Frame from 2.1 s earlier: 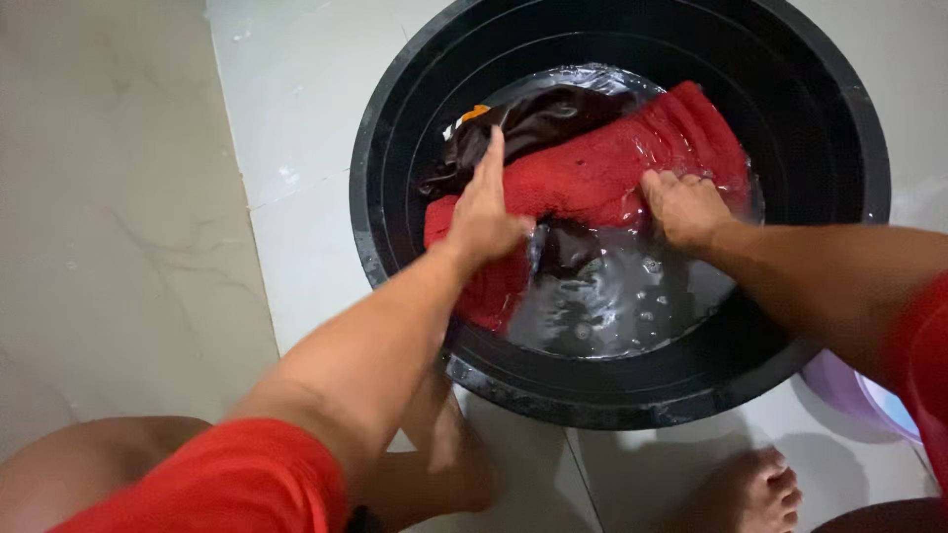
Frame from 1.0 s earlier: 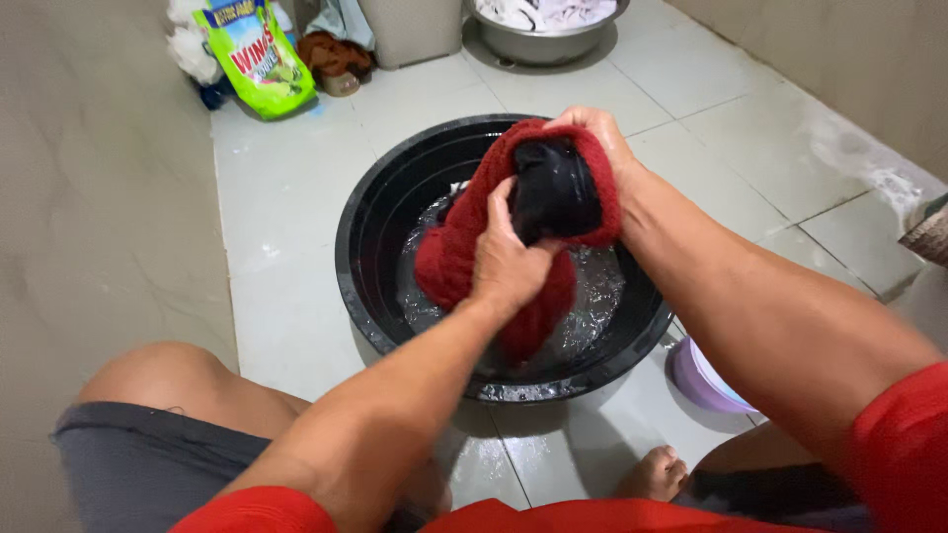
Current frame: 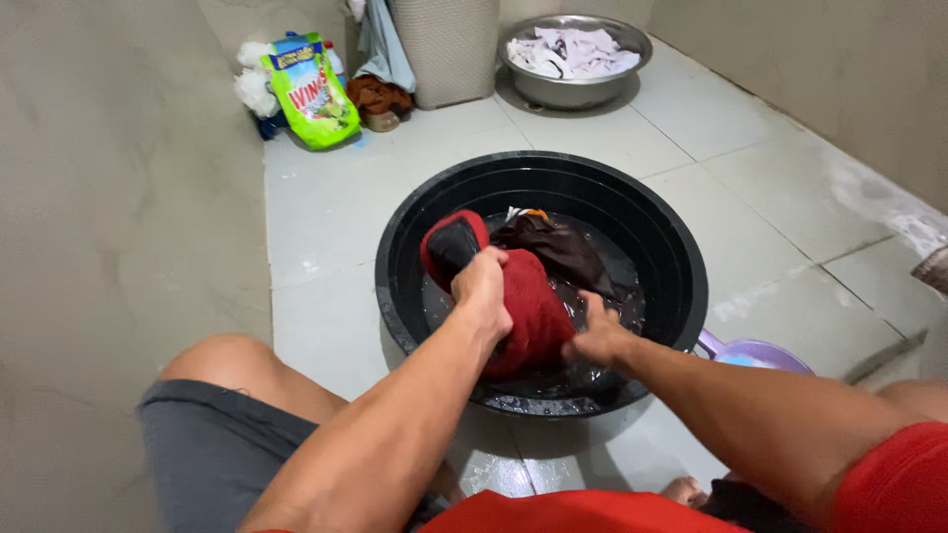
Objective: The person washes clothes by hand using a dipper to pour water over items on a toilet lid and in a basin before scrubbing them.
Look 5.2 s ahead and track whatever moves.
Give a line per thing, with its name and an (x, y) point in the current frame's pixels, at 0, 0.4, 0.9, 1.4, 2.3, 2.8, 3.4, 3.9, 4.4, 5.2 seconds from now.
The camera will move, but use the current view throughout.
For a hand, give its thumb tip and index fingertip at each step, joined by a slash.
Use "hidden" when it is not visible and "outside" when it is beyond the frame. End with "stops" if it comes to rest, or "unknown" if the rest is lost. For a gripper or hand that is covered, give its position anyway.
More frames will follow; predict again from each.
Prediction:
red mat with black backing: (511, 303) (501, 276) (485, 246) (499, 284) (484, 278) (426, 219) (455, 237) (496, 240) (560, 208) (552, 307)
dark brown garment: (563, 252) (563, 252) (563, 252) (563, 252) (541, 229) (541, 230) (531, 194) (533, 211) stops
left hand: (503, 254)/(497, 264) (476, 209)/(477, 212) (423, 166)/(421, 167) (446, 238)/(446, 236) (442, 240)/(454, 242) (381, 174)/(395, 167) (426, 190)/(447, 187) (449, 169)/(464, 175) (439, 179)/(419, 180) (474, 312)/(463, 302)
right hand: (567, 358)/(585, 288) (545, 329)/(550, 302) (554, 249)/(570, 243) (553, 284)/(572, 282) (560, 298)/(555, 285) (572, 280)/(591, 263) (564, 198)/(588, 190) (561, 266)/(549, 275) (673, 124)/(668, 130) (616, 315)/(628, 278)

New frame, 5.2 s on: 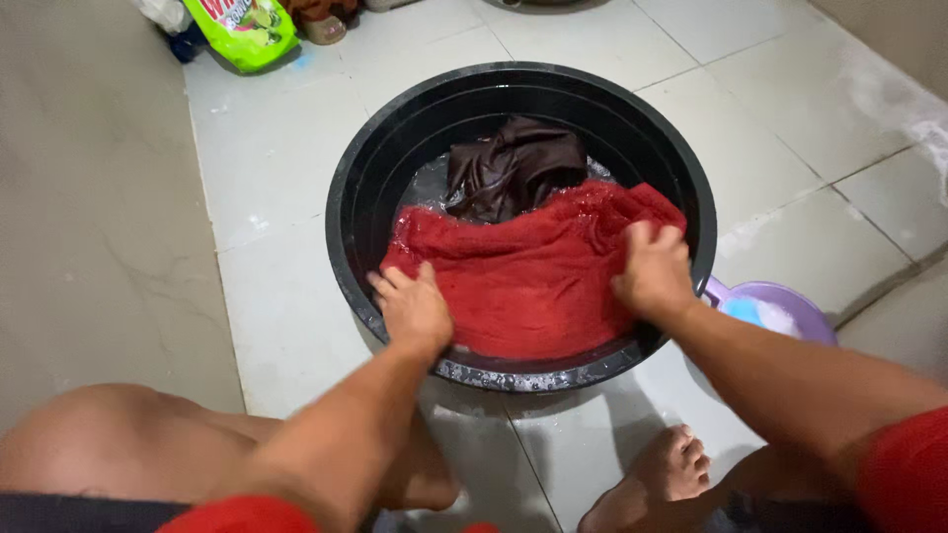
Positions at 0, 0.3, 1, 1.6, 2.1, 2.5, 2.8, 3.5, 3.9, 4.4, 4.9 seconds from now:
red mat with black backing: (533, 274) (519, 261) (510, 223) (512, 234) (534, 276) (551, 288) (561, 295) (591, 180) (560, 272) (545, 219) (529, 201)
left hand: (437, 283)/(424, 268) (489, 350)/(466, 324) (466, 304)/(465, 267) (475, 307)/(467, 293) (481, 356)/(443, 316) (485, 348)/(453, 334) (480, 357)/(445, 315) (397, 116)/(363, 99) (384, 237)/(369, 228) (390, 184)/(385, 183) (396, 188)/(387, 189)
right hand: (613, 282)/(630, 234) (564, 342)/(565, 300) (538, 283)/(519, 254) (546, 311)/(527, 277) (642, 332)/(604, 307) (693, 318)/(661, 300) (723, 290)/(706, 276) (856, 80)/(866, 45) (767, 223)/(763, 212) (701, 163)/(696, 153) (660, 161)/(658, 162)

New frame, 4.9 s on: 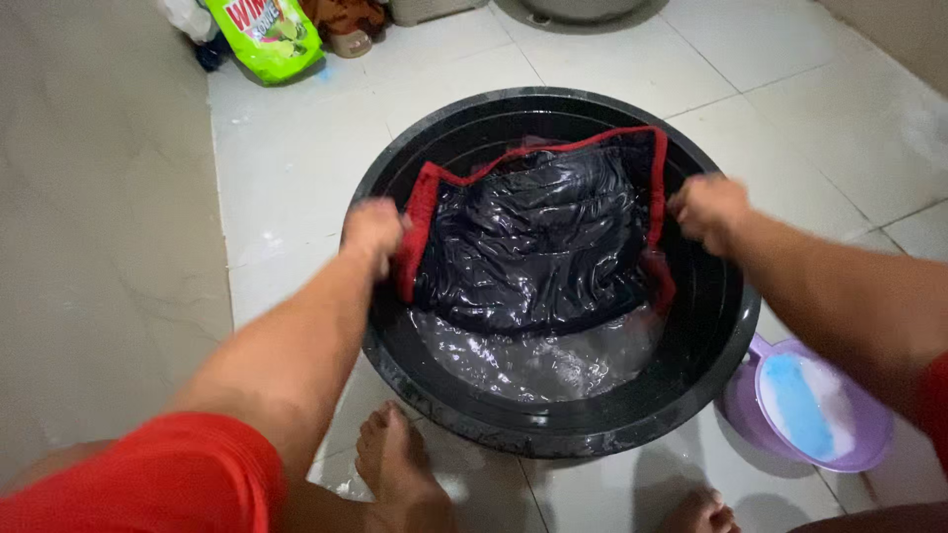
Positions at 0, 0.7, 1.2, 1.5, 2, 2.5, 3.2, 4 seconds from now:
red mat with black backing: (536, 237) (535, 229) (540, 252) (550, 268) (540, 260) (529, 248) (522, 249) (549, 332)
left hand: (402, 220)/(393, 221) (440, 294)/(424, 266) (398, 230)/(395, 245) (433, 292)/(394, 258) (475, 362)/(463, 326) (483, 354)/(476, 317) (468, 338)/(465, 326) (432, 410)/(432, 356)
right hand: (672, 201)/(670, 202) (620, 290)/(630, 285) (688, 240)/(679, 240) (691, 266)/(697, 238) (610, 354)/(601, 307) (592, 353)/(585, 306) (590, 342)/(586, 330) (716, 439)/(662, 403)

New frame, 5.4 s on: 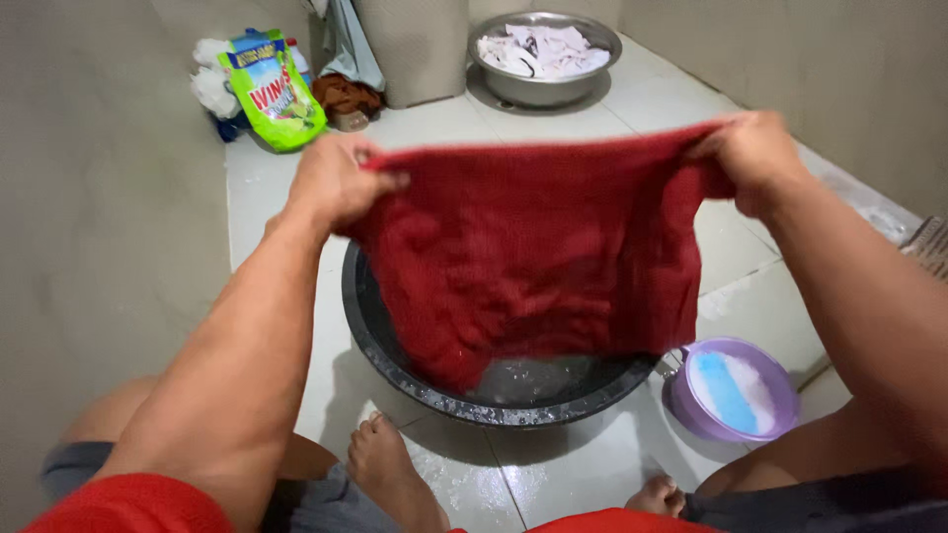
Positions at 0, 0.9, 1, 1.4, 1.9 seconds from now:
red mat with black backing: (533, 252) (497, 268) (494, 267) (486, 256) (484, 246)
left hand: (403, 184)/(389, 166) (433, 310)/(433, 294) (440, 352)/(442, 316) (451, 344)/(442, 310) (442, 359)/(451, 309)
right hand: (697, 149)/(683, 137) (577, 279)/(572, 278) (569, 316)/(556, 302) (532, 332)/(522, 300) (520, 324)/(512, 284)

